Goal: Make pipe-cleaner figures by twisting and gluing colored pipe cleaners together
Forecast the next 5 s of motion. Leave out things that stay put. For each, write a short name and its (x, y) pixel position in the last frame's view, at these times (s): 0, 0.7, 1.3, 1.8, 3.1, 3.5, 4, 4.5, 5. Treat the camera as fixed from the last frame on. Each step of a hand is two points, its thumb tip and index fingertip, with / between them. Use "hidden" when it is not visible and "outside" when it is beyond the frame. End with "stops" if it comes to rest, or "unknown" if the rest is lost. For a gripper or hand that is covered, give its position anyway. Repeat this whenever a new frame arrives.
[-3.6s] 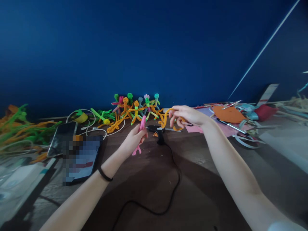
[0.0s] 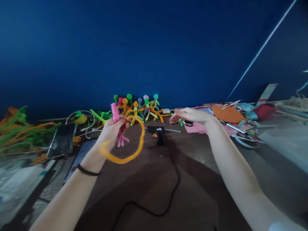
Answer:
pink pipe-cleaner figure: (117, 121) (135, 128) (143, 132) (147, 132) (145, 126) (142, 131) (142, 131) (142, 132) (143, 135)
orange pipe cleaner: (135, 155) (160, 147) (153, 136) (152, 140) (158, 156) (160, 156) (158, 155) (161, 151) (165, 151)
left hand: (128, 118)/(127, 122) (141, 120)/(141, 125) (150, 127)/(146, 135) (151, 130)/(153, 134) (142, 124)/(142, 135) (143, 127)/(145, 136) (144, 128)/(141, 131) (145, 128)/(142, 131) (146, 128)/(144, 132)
right hand: (172, 113)/(170, 122) (147, 126)/(149, 130) (149, 123)/(151, 119) (151, 121)/(152, 125) (145, 127)/(147, 127) (147, 130)/(147, 125) (146, 131)/(147, 127) stops

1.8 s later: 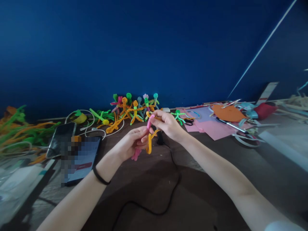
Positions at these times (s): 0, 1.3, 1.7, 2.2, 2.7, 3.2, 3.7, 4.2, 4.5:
pink pipe-cleaner figure: (146, 132) (144, 125) (141, 130) (141, 130) (141, 131) (142, 134) (140, 134) (142, 132) (145, 138)
orange pipe cleaner: (151, 139) (157, 156) (159, 156) (157, 154) (160, 150) (164, 150) (167, 150) (166, 150) (169, 149)
left hand: (150, 130)/(152, 134) (141, 123)/(141, 134) (142, 126)/(144, 135) (143, 127)/(140, 130) (144, 127)/(142, 130) (145, 128)/(143, 132) (144, 130)/(144, 132) (144, 127)/(146, 128) (148, 127)/(145, 127)
right hand: (150, 120)/(151, 124) (144, 126)/(146, 126) (146, 129)/(146, 124) (145, 130)/(146, 126) (146, 129)/(146, 128) (147, 130)/(148, 128) (146, 129)/(144, 129) (147, 127)/(145, 128) (147, 127)/(146, 129)

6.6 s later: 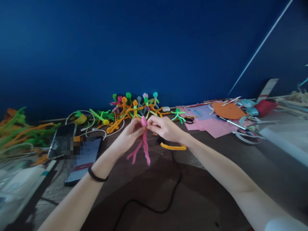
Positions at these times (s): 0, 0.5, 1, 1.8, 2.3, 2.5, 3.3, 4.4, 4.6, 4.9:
pink pipe-cleaner figure: (144, 138) (147, 130) (144, 133) (150, 130) (147, 138) (147, 138) (148, 132) (146, 138) (148, 138) (142, 142)
orange pipe cleaner: (175, 148) (181, 142) (174, 152) (173, 154) (168, 151) (164, 149) (156, 143) (167, 155) (166, 157) (156, 139)
left hand: (148, 128)/(147, 127) (147, 129)/(147, 127) (146, 127)/(150, 131) (144, 131)/(146, 131) (141, 124)/(145, 129) (147, 129)/(147, 127) (144, 131)/(149, 135) (146, 131)/(148, 133) (146, 132)/(148, 133) (143, 125)/(146, 130)

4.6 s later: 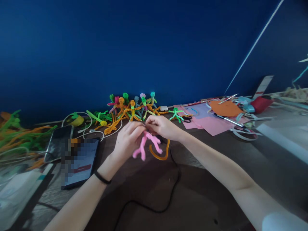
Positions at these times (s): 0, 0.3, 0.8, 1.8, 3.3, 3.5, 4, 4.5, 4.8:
pink pipe-cleaner figure: (145, 138) (139, 142) (145, 135) (141, 128) (144, 127) (146, 125) (145, 128) stops
orange pipe cleaner: (164, 157) (153, 139) (157, 141) (157, 154) (157, 145) (156, 145) (158, 146) (155, 142) (154, 141)
left hand: (143, 132)/(145, 133) (140, 125)/(143, 131) (146, 129)/(142, 126) (144, 126)/(143, 125) (145, 127)/(144, 127) (145, 128)/(143, 127) (148, 130)/(146, 125) (146, 133)/(148, 129) (145, 132)/(146, 127)
right hand: (145, 126)/(148, 129) (145, 126)/(145, 128) (146, 124)/(147, 127) (145, 126)/(147, 128) (151, 122)/(145, 124) (151, 122)/(145, 124) (150, 121)/(146, 118) (151, 122)/(147, 127) (149, 120)/(148, 121)

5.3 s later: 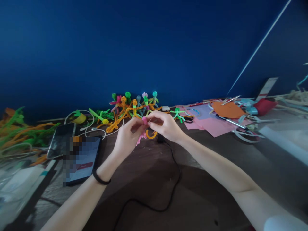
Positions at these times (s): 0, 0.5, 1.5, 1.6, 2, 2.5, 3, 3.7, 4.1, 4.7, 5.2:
pink pipe-cleaner figure: (143, 129) (144, 130) (146, 129) (145, 129) (145, 130) (145, 134) (144, 130) (145, 125) (148, 129) (146, 136) (146, 136)
orange pipe cleaner: (152, 137) (153, 137) (154, 136) (153, 135) (163, 144) (169, 152) (163, 142) (154, 129) (159, 136) (161, 143) (165, 147)
left hand: (147, 126)/(146, 128) (144, 127)/(144, 127) (147, 128)/(144, 123) (146, 128)/(144, 124) (147, 128)/(145, 125) (146, 129)/(147, 123) (146, 130)/(144, 123) (137, 128)/(144, 126) (146, 128)/(146, 126) (149, 130)/(147, 130) (145, 130)/(142, 129)

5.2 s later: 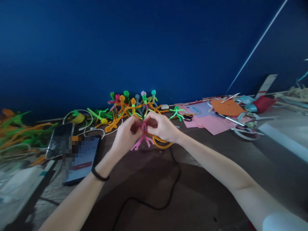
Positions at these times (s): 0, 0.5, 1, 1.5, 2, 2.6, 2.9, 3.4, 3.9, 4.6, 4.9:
pink pipe-cleaner figure: (144, 135) (142, 131) (141, 129) (142, 122) (140, 124) (142, 122) (141, 123) (142, 138) (136, 132) (144, 136) (144, 133)
orange pipe cleaner: (163, 146) (164, 144) (156, 147) (155, 150) (152, 139) (147, 127) (152, 136) (153, 135) (159, 126) (166, 115) (167, 112)
left hand: (142, 129)/(139, 128) (146, 128)/(144, 125) (146, 126)/(140, 126) (141, 126)/(139, 128) (139, 121)/(140, 131) (146, 129)/(145, 123) (147, 131)/(144, 123) (145, 132)/(144, 137) (144, 127)/(145, 136) (148, 126)/(151, 128) (148, 125)/(150, 125)
right hand: (145, 129)/(145, 126) (148, 118)/(147, 115) (145, 124)/(143, 125) (144, 124)/(143, 126) (147, 125)/(145, 129) (148, 127)/(146, 130) (146, 126)/(145, 131) (149, 126)/(147, 130) (150, 128)/(148, 132) (147, 125)/(147, 128) (147, 123)/(145, 125)

